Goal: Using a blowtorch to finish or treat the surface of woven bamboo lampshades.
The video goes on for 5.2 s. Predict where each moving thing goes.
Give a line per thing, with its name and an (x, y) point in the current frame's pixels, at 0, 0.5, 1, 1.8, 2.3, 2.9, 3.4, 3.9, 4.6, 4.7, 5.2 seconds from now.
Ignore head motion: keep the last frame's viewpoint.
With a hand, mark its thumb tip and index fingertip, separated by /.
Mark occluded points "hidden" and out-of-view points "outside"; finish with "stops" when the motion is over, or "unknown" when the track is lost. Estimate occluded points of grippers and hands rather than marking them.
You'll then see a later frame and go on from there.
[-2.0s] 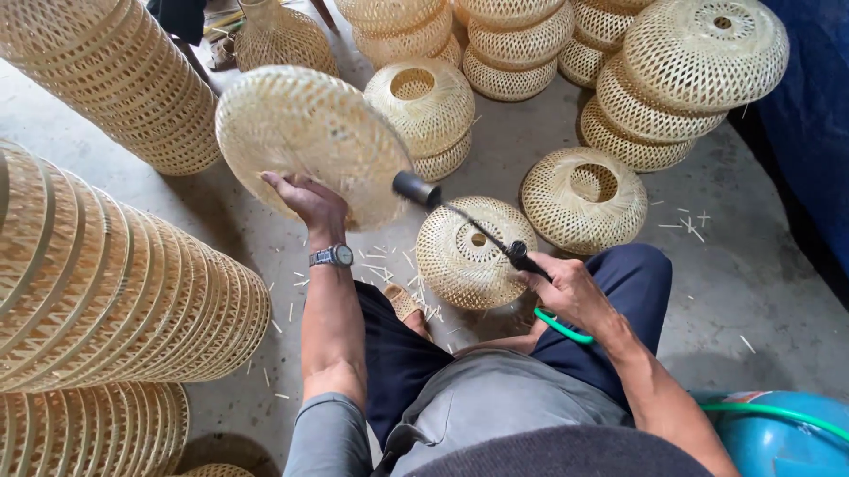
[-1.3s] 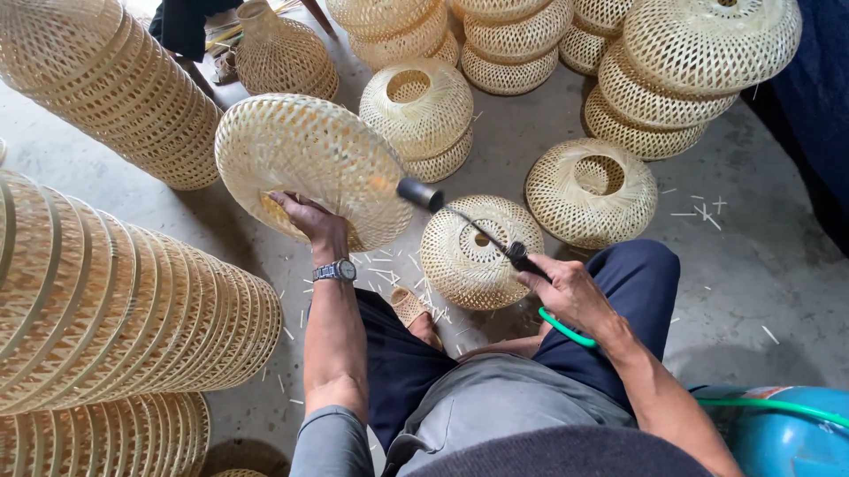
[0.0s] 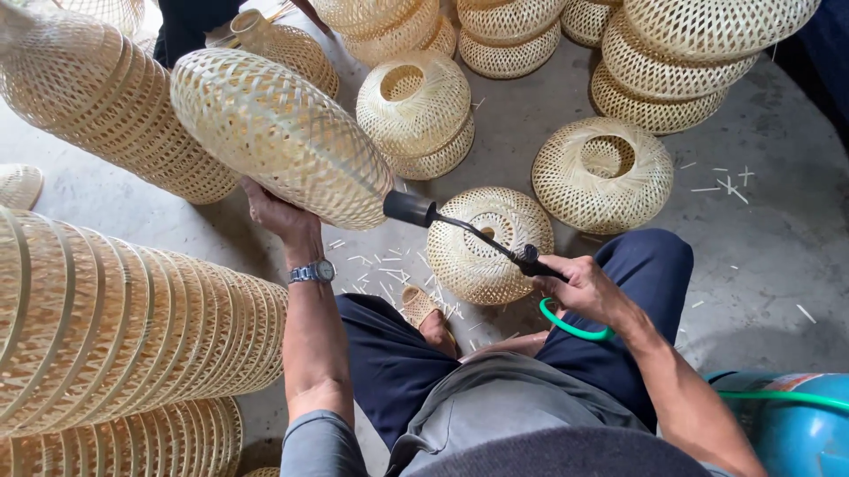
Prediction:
round woven bamboo lampshade: (281, 139) (299, 142) (304, 173) (259, 154) (282, 144) (270, 147) (270, 133) (278, 155) (274, 139) (279, 138) (269, 134)
gas blowtorch with green hose: (478, 233) (482, 225) (477, 214) (503, 172) (484, 213) (480, 187) (480, 191) (476, 184) (447, 144) (437, 140) (476, 106)
left hand: (238, 180)/(251, 152) (239, 189)/(254, 152) (270, 193)/(281, 175) (347, 207)/(324, 187) (248, 160)/(260, 143) (249, 176)/(265, 181) (258, 178)/(264, 178) (327, 185)/(304, 182) (365, 211)/(341, 206) (366, 212)/(347, 208) (341, 218)/(336, 188)
right hand: (535, 282)/(524, 271) (528, 277)/(523, 263) (520, 271)/(519, 255) (564, 240)/(556, 237) (545, 261)/(535, 246) (535, 242)/(534, 221) (537, 244)/(534, 241) (544, 233)/(536, 219) (515, 193)/(516, 177) (504, 188)/(510, 172) (540, 166)/(544, 151)

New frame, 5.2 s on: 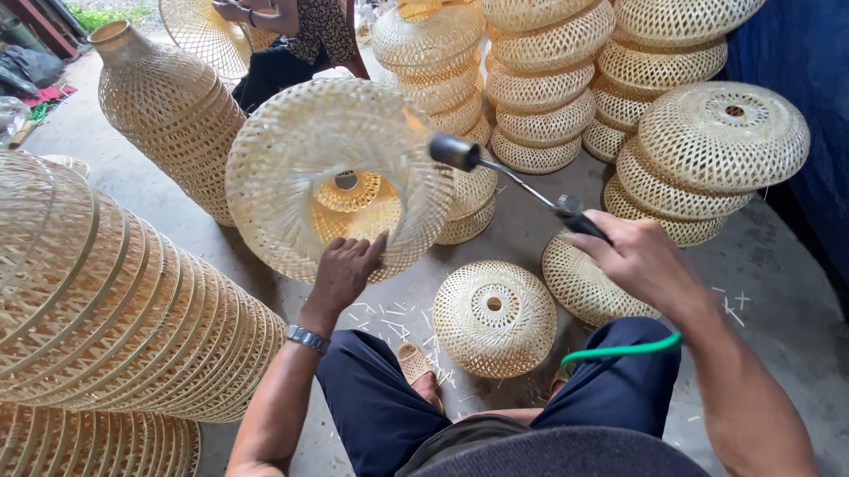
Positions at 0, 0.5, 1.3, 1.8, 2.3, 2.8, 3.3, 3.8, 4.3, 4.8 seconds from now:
round woven bamboo lampshade: (338, 179) (341, 227) (335, 259) (331, 235) (325, 241) (317, 245) (323, 238) (316, 244) (331, 244) (345, 253)
gas blowtorch with green hose: (523, 184) (554, 196) (557, 163) (559, 164) (530, 198) (506, 210) (504, 187) (503, 174) (497, 155) (492, 141)
left hand: (381, 260)/(383, 233) (323, 274)/(307, 227) (266, 257)/(286, 228) (271, 259)/(289, 228) (288, 295)/(295, 264) (278, 299)/(290, 265) (277, 299)/(295, 266) (280, 297)/(299, 265) (295, 312)/(314, 281) (302, 305)/(321, 276)
right hand: (572, 240)/(575, 229) (620, 240)/(612, 236) (630, 195)/(617, 191) (619, 193)/(613, 188) (591, 223)/(581, 215) (567, 232)/(554, 222) (564, 210)/(555, 197) (560, 198)/(555, 191) (551, 179)/(552, 178) (548, 162)/(542, 158)

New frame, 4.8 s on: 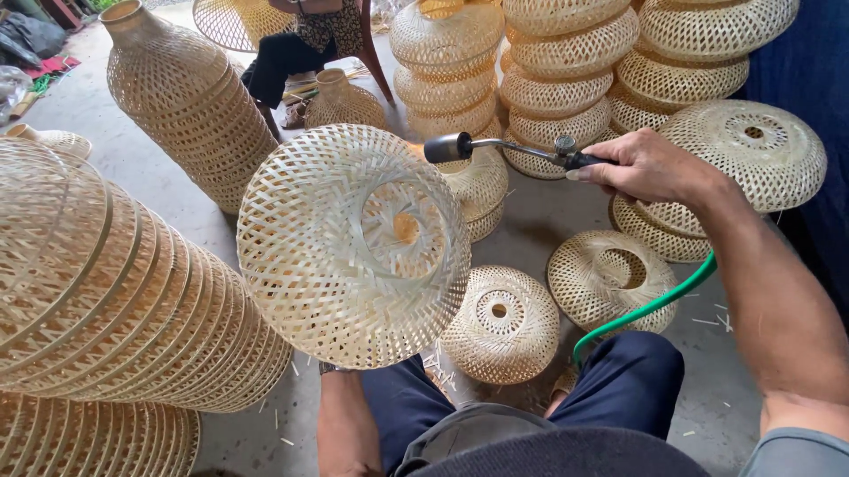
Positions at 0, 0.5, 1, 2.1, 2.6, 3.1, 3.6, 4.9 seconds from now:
round woven bamboo lampshade: (353, 245) (373, 247) (379, 249) (367, 240) (360, 240) (337, 231) (352, 231) (333, 227)
gas blowtorch with green hose: (524, 148) (504, 139) (494, 142) (488, 172) (500, 172) (522, 198) (491, 196) (471, 212)
left hand: (304, 295)/(325, 267) (315, 301)/(334, 275) (311, 278)/(336, 269) (306, 283)/(328, 266) (314, 287)/(333, 261) (302, 277)/(318, 250) (296, 276)/(318, 247) (285, 267)/(291, 242)
right hand: (580, 176)/(572, 171) (564, 160)/(559, 155) (557, 159)/(551, 144) (563, 189)/(554, 168) (555, 192)/(552, 181) (582, 216)/(578, 205) (551, 214)/(540, 205) (537, 235)/(522, 221)

